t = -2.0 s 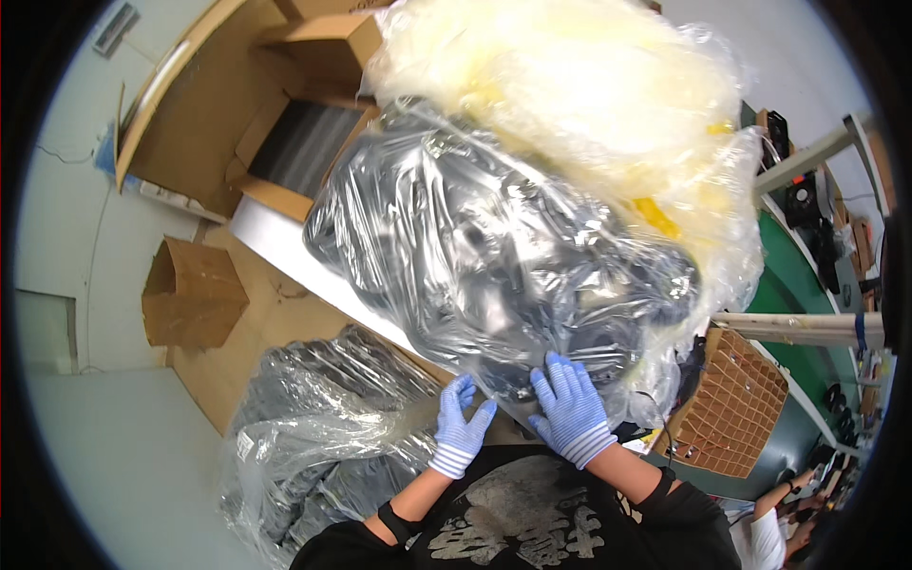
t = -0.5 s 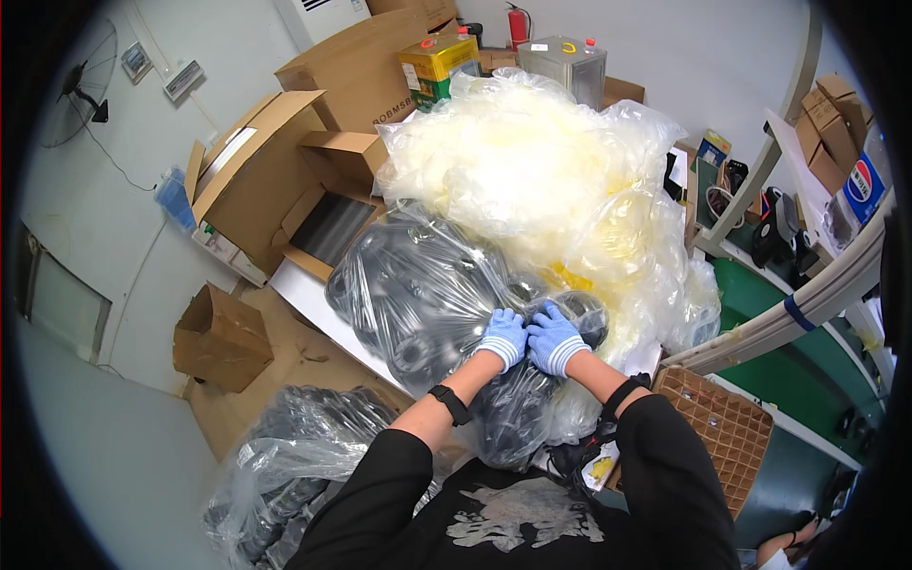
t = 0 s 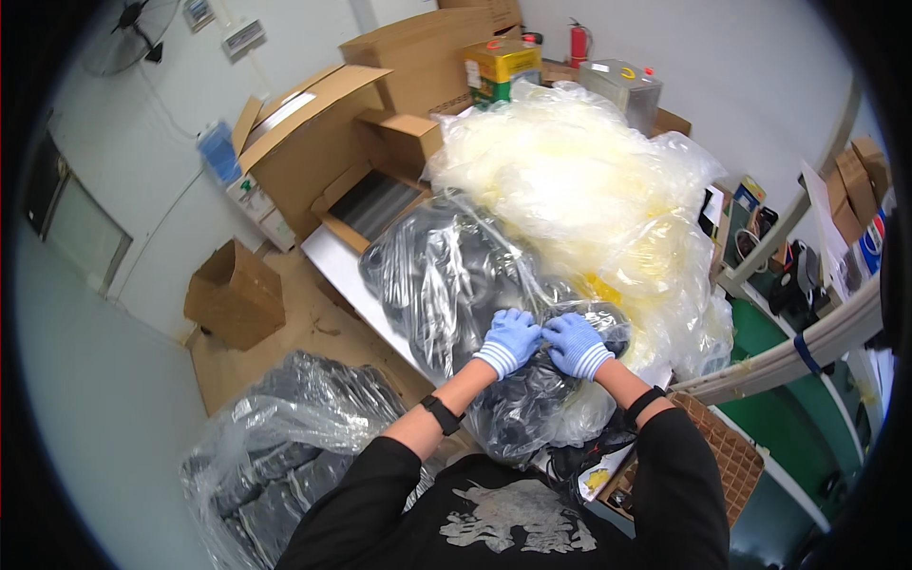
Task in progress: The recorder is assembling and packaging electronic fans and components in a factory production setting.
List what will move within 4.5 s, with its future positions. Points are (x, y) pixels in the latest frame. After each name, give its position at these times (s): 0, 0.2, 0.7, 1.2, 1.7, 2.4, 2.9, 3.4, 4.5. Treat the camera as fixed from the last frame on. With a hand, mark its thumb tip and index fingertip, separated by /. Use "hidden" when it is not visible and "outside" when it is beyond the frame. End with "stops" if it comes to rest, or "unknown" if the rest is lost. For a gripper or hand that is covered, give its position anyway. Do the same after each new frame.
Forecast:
left hand: (539, 343)/(536, 335) (544, 344)/(544, 334) (554, 350)/(547, 341) (539, 359)/(535, 349) (562, 354)/(552, 349) (558, 386)/(547, 375) (518, 379)/(505, 376) (527, 421)/(517, 409) (559, 412)/(556, 374)
right hand: (555, 349)/(547, 333) (551, 347)/(552, 328) (562, 352)/(565, 340) (594, 319)/(601, 309) (568, 359)/(579, 355) (567, 386)/(555, 357) (581, 387)/(595, 380) (561, 421)/(554, 402) (569, 443)/(571, 423)

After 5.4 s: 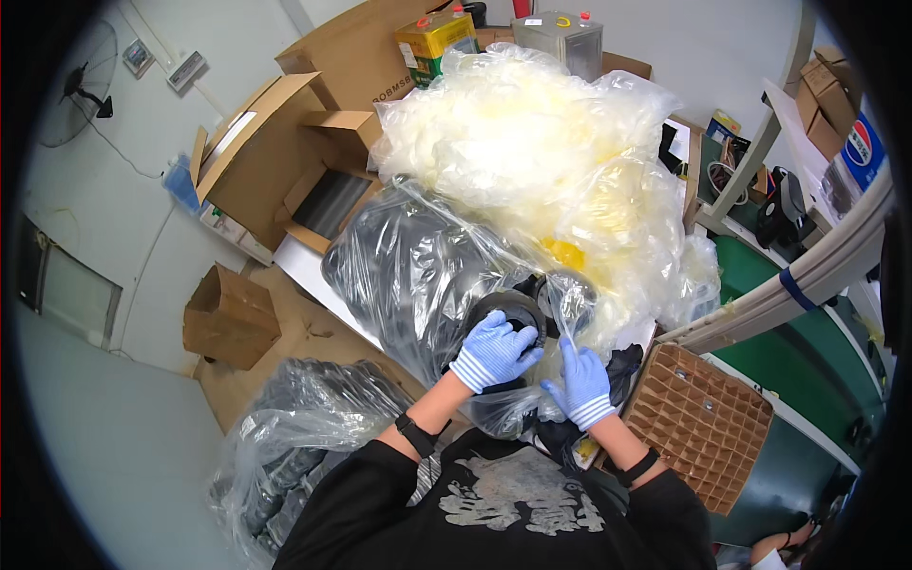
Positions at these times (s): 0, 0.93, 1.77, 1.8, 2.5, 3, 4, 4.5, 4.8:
black housing shell with speaker grille: (506, 331) (509, 382) (501, 377) (498, 372) (527, 367) (524, 434) (622, 493) (659, 444) (626, 424)
plain black housing shell: (509, 309) (505, 428) (514, 416) (511, 410) (539, 396) (559, 433) (776, 428) (833, 375) (833, 375)
left hand: (537, 350)/(529, 339) (496, 382)/(483, 353) (512, 394)/(481, 369) (512, 385)/(481, 361) (528, 382)/(503, 354) (528, 405)/(530, 375) (609, 444)/(621, 453) (649, 353)/(681, 378) (624, 336)/(658, 355)
right hand: (547, 379)/(558, 362) (515, 422)/(530, 387) (489, 511)/(487, 507) (484, 525)/(484, 522) (634, 250)/(639, 256) (554, 465)/(553, 379) (791, 441)/(786, 401) (803, 403)/(792, 387) (696, 443)/(707, 404)

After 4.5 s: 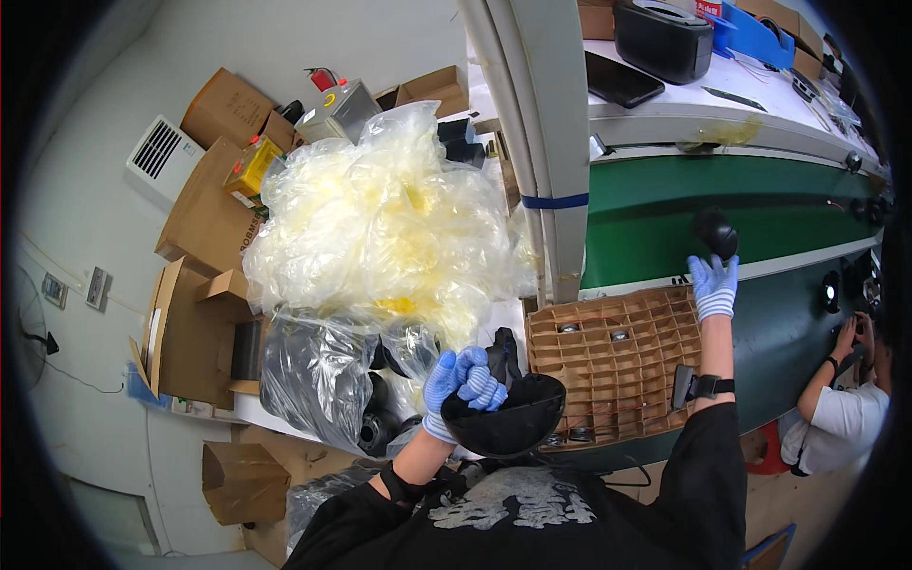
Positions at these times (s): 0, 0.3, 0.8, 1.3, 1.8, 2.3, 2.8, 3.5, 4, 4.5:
black housing shell with speaker grille: (506, 420) (480, 415) (364, 367) (421, 409) (509, 416) (596, 373) (514, 400) (471, 409) (461, 443) (435, 457)
small speaker with red wire: (580, 435) (580, 435) (580, 435) (580, 435) (580, 435) (580, 435) (580, 435) (574, 432) (574, 362) (578, 360)
left hand: (443, 353)/(482, 357) (437, 347)/(468, 346) (317, 357)/(333, 355) (357, 369)/(383, 369) (494, 433)/(499, 423) (504, 404)/(510, 391) (481, 382)/(542, 387) (435, 403)/(500, 390) (408, 418)/(486, 414) (382, 417)/(449, 423)
right hand: (731, 255)/(710, 249) (556, 398)/(548, 357) (643, 300)/(647, 305) (570, 225)/(603, 225) (522, 400)/(506, 398) (618, 361)/(617, 355) (584, 379)/(594, 369) (573, 422)/(574, 421) (592, 367)/(594, 364) (572, 376)/(576, 340)

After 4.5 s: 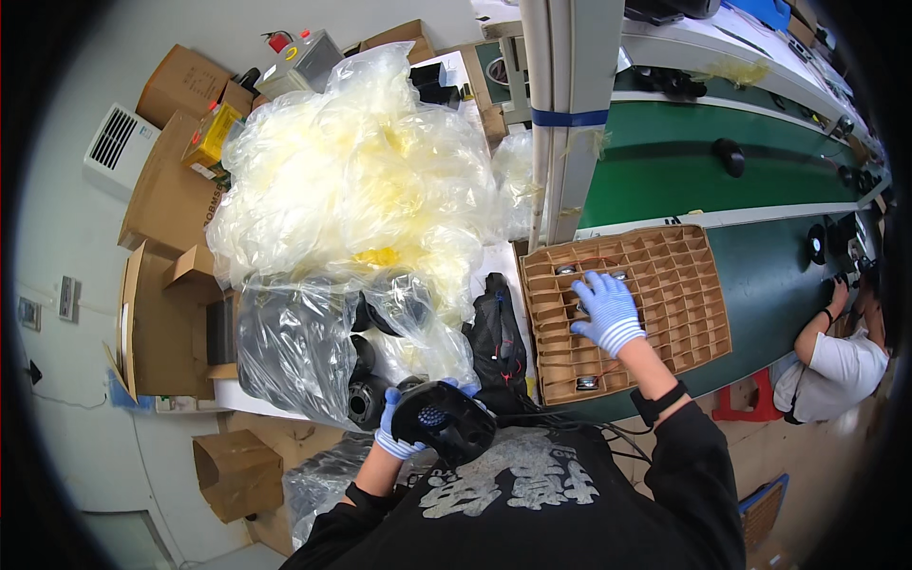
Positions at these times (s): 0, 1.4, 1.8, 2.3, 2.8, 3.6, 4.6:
black housing shell with speaker grille: (443, 422) (391, 443) (415, 388) (433, 351) (468, 346) (643, 291) (704, 187)
small speaker with red wire: (587, 304) (464, 435) (469, 390) (471, 369) (498, 371) (582, 345) (705, 184)
left hand: (379, 382)/(454, 382) (449, 403)/(490, 375) (463, 391)/(503, 369) (474, 390)/(509, 364) (488, 391)/(520, 366) (518, 370)/(556, 355) (418, 379)/(459, 360)
right hand: (578, 322)/(581, 283) (504, 440)/(511, 407) (497, 418)/(498, 390) (507, 394)/(507, 382) (520, 402)/(518, 387) (572, 330)/(574, 302) (709, 202)/(707, 202)

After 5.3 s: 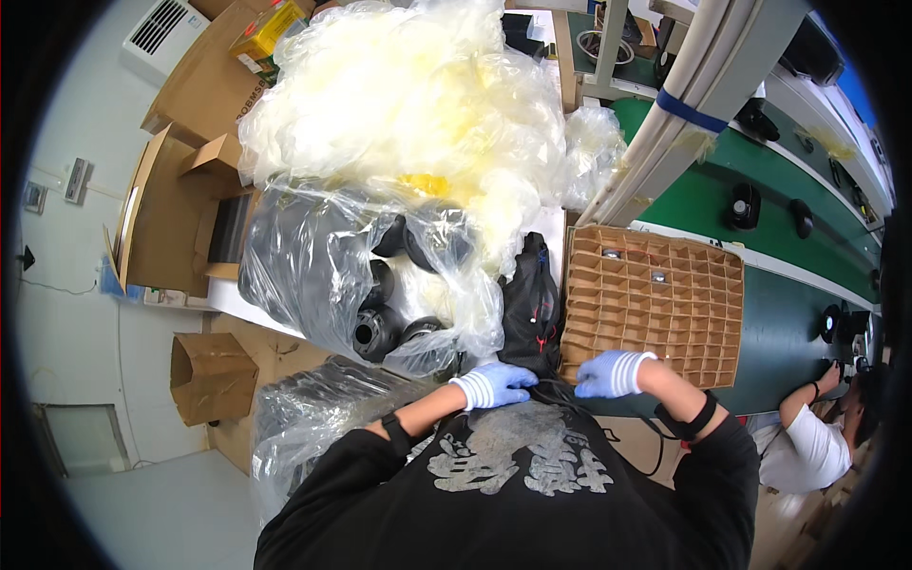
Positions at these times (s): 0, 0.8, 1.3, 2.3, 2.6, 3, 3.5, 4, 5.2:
clear plastic bag of black housings: (349, 268) (349, 268) (349, 268) (349, 268) (349, 268) (337, 247) (320, 255) (335, 261) (334, 264)
black housing shell with speaker grille: (423, 343) (423, 343) (423, 343) (358, 327) (325, 325) (375, 327) (350, 297) (276, 289) (540, 332)
plain black housing shell: (423, 329) (423, 329) (423, 329) (374, 349) (343, 348) (389, 351) (365, 320) (296, 301) (556, 362)
left hand: (527, 397)/(531, 381) (561, 444)/(581, 425) (454, 362)/(455, 350) (350, 329)/(347, 292) (319, 328)/(307, 293) (368, 324)/(366, 288) (325, 303)/(318, 266) (246, 288)/(254, 272) (511, 320)/(523, 263)
right hand: (578, 393)/(583, 384) (662, 483)/(654, 470) (659, 473)/(667, 460) (520, 395)/(514, 377) (491, 392)/(484, 352) (424, 353)/(424, 305) (434, 353)/(441, 343) (479, 354)/(471, 337) (523, 372)/(584, 283)

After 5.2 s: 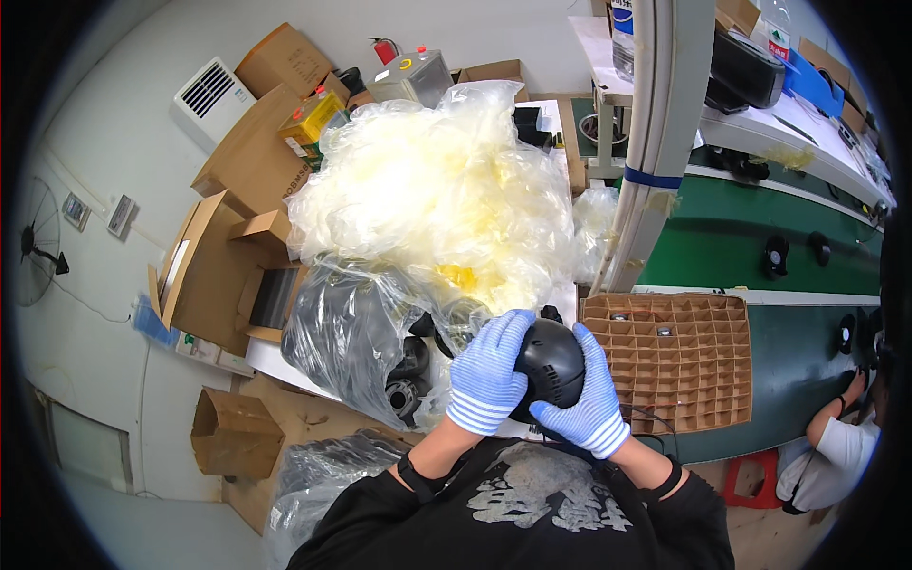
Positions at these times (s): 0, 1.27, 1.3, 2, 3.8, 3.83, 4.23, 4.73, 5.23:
black housing shell with speaker grille: (542, 365) (519, 402) (518, 404) (551, 408) (646, 315) (647, 311) (643, 275) (636, 278) (587, 294)
plain black housing shell: (557, 390) (542, 413) (541, 414) (657, 341) (701, 261) (702, 258) (700, 253) (743, 270) (760, 234)
left hand: (522, 365)/(527, 315) (517, 373)/(542, 374) (519, 375)/(544, 377) (542, 362)/(591, 402) (633, 342)/(669, 294) (633, 336)/(668, 289) (635, 290)/(649, 245) (620, 286)/(642, 257) (560, 277)/(605, 291)
right hand: (534, 408)/(580, 330) (575, 410)/(550, 389) (568, 422)/(541, 407) (683, 359)/(643, 313) (700, 263)/(697, 253) (699, 262)/(696, 253) (703, 258)/(689, 248) (754, 262)/(746, 263) (730, 249)/(722, 248)

